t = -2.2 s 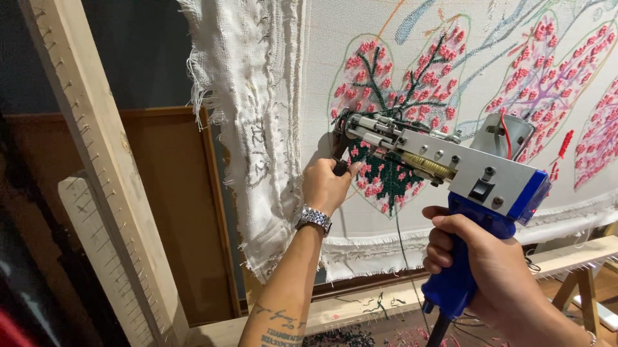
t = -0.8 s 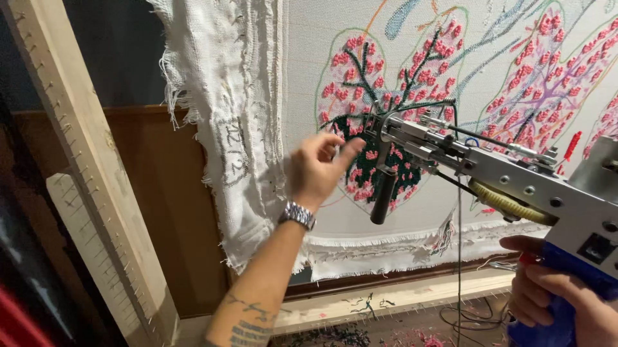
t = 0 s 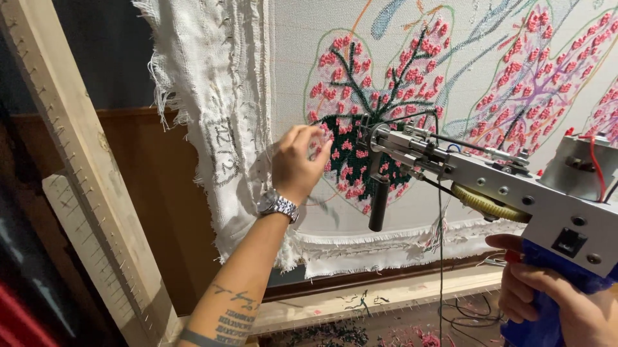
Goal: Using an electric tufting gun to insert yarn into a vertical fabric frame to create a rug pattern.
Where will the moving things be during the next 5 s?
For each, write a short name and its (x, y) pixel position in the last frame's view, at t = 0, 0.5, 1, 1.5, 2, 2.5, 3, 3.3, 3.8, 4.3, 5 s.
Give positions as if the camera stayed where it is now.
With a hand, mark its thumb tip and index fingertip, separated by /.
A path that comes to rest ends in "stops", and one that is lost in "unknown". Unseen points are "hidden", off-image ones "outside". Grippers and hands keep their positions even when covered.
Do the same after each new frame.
blue and silver tufting gun: (521, 200) (505, 197) (504, 193) (521, 207) (525, 209) (494, 204) (472, 206) (456, 204) (439, 207) (425, 214) (432, 210)
left hand: (328, 142)/(319, 133) (311, 129)/(306, 120) (395, 199)/(404, 192) (416, 223)/(422, 229) (418, 234)/(417, 238) (405, 204)/(406, 207) (396, 204)/(397, 209) (386, 199)/(390, 203) (376, 197)/(381, 202) (362, 198)/(364, 202) (355, 191)/(360, 198)
right hand: (520, 267)/(496, 243) (511, 267)/(489, 244) (515, 261)/(490, 236) (536, 271)/(508, 249) (540, 273)/(510, 254) (500, 264)/(477, 243) (478, 259)/(460, 243) (459, 255)/(446, 238) (428, 255)/(429, 248) (419, 259)/(427, 241) (423, 257)/(417, 248)

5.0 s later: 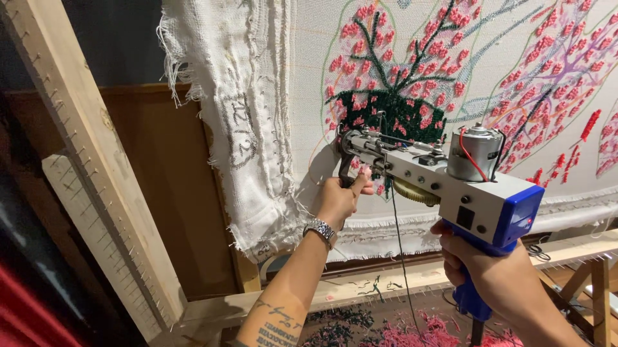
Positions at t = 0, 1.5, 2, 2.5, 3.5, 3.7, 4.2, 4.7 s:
blue and silver tufting gun: (452, 193) (459, 193) (460, 193) (459, 192) (461, 188) (461, 187) (463, 188) (533, 192)
left hand: (367, 172)/(371, 180) (368, 174)/(373, 180) (369, 174)/(373, 182) (369, 175)/(373, 183) (371, 169)/(374, 176) (372, 166)/(375, 175) (371, 166)/(374, 177) (424, 192)/(435, 196)
right hand: (443, 243)/(437, 232) (447, 247)/(443, 235) (448, 247)/(443, 234) (449, 248)/(447, 236) (452, 243)/(448, 233) (451, 244)/(448, 230) (455, 244)/(450, 230) (552, 256)/(521, 230)

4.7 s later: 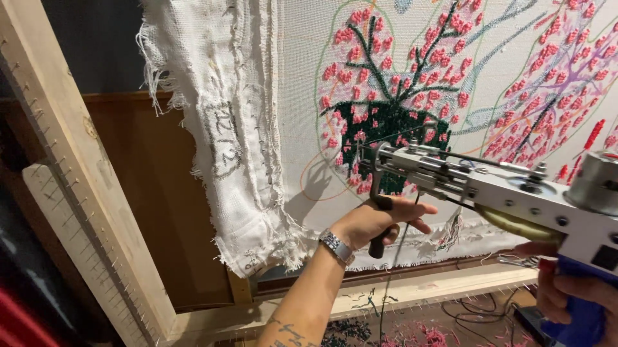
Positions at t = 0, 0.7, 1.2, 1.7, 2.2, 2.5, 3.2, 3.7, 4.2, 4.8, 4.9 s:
blue and silver tufting gun: (536, 212) (518, 228) (473, 241) (481, 237) (471, 239) (468, 239) (475, 238) (475, 235) (473, 233) (458, 234) (457, 234)
left hand: (419, 208)/(431, 212) (430, 231)/(439, 236) (394, 227)/(400, 238) (410, 237)/(410, 250) (399, 240)/(396, 248) (390, 245)/(384, 253) (397, 235)/(385, 242) (396, 231)/(383, 250) (398, 226)/(380, 250) (386, 224)/(368, 249) (385, 223)/(365, 250)
right hand: (557, 282)/(525, 251) (547, 281)/(519, 260) (493, 287)/(487, 265) (496, 273)/(483, 258) (500, 273)/(489, 258) (495, 279)/(485, 270) (496, 276)/(487, 266) (498, 273)/(488, 264) (492, 271)/(484, 261) (476, 271)/(464, 261) (477, 271)/(465, 262)

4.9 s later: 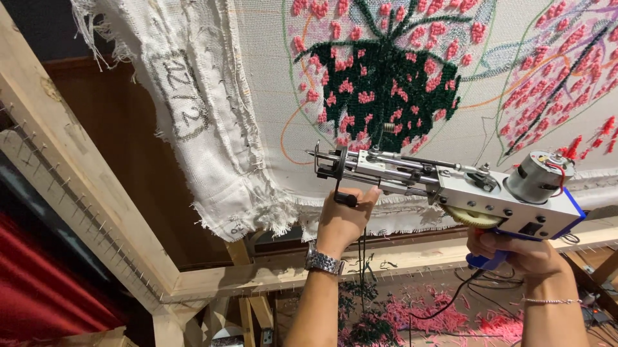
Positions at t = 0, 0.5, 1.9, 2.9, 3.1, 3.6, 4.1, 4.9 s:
blue and silver tufting gun: (465, 200) (465, 204) (458, 210) stops
left hand: (380, 188)/(356, 217) (375, 193)/(361, 213) (367, 189)/(359, 218) stops
right hand: (487, 242)/(475, 231) (485, 246)/(486, 218) (526, 208)/(502, 201) (510, 233)/(491, 224) (493, 208)/(476, 200) (445, 204)/(432, 196) (477, 187)/(448, 180) (483, 208)/(462, 196)

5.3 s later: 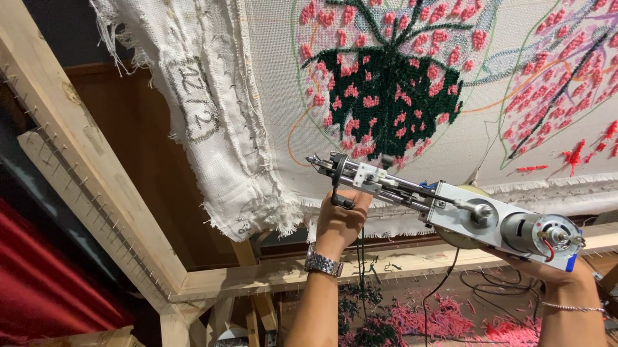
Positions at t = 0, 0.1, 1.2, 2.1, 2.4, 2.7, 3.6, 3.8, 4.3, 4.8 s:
blue and silver tufting gun: (462, 214) (462, 214) (460, 192) (476, 179) (484, 194) (477, 192) (443, 224) (442, 221) (442, 216) (462, 277)
left hand: (372, 191)/(362, 218) (371, 192)/(361, 220) (374, 190)/(364, 217) (380, 192)/(376, 214) (382, 192)/(375, 218) (377, 190)/(374, 208) (346, 187)/(352, 198) (343, 183)/(351, 198) (346, 181)/(352, 197) (383, 197)/(383, 206)
right hand: (477, 211)/(457, 196) (471, 209)/(450, 192) (493, 237)/(476, 227) (580, 188)/(542, 188) (582, 200)/(547, 182) (575, 200)/(550, 183) (498, 251)/(495, 214) (507, 243)/(505, 208) outside/(525, 174) (405, 245)/(388, 220)

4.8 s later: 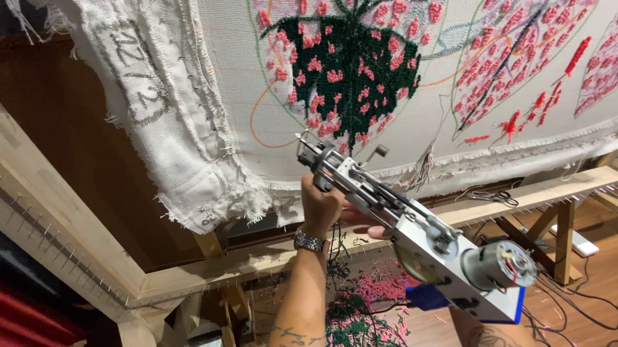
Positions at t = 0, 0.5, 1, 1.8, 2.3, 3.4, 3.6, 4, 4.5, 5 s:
blue and silver tufting gun: (420, 241) (402, 235) (376, 226) (381, 229) (378, 259) (379, 256) (381, 256) (382, 256) (383, 256) (384, 261)
dark green yarn strand: (338, 241) (394, 201) (420, 180) (404, 194) (347, 182) (299, 202) (280, 204) (256, 214) (265, 201) (269, 209)
left hand: (343, 175)/(344, 184) (321, 179)/(319, 183) (297, 176)/(302, 183) (299, 176)/(299, 197) (310, 175)/(306, 197) (320, 176)/(321, 182) (321, 175)/(322, 178) (321, 177)/(322, 177) (317, 176)/(320, 185) (323, 178)/(323, 179)
right hand: (368, 219)/(350, 197) (428, 199)/(414, 197) (511, 167)/(507, 193) (533, 158)/(533, 194) (403, 181)/(398, 161) (357, 187)/(364, 176) (346, 192)/(354, 170) (338, 199)/(345, 169) (345, 193)/(352, 173) (337, 190)/(349, 180)

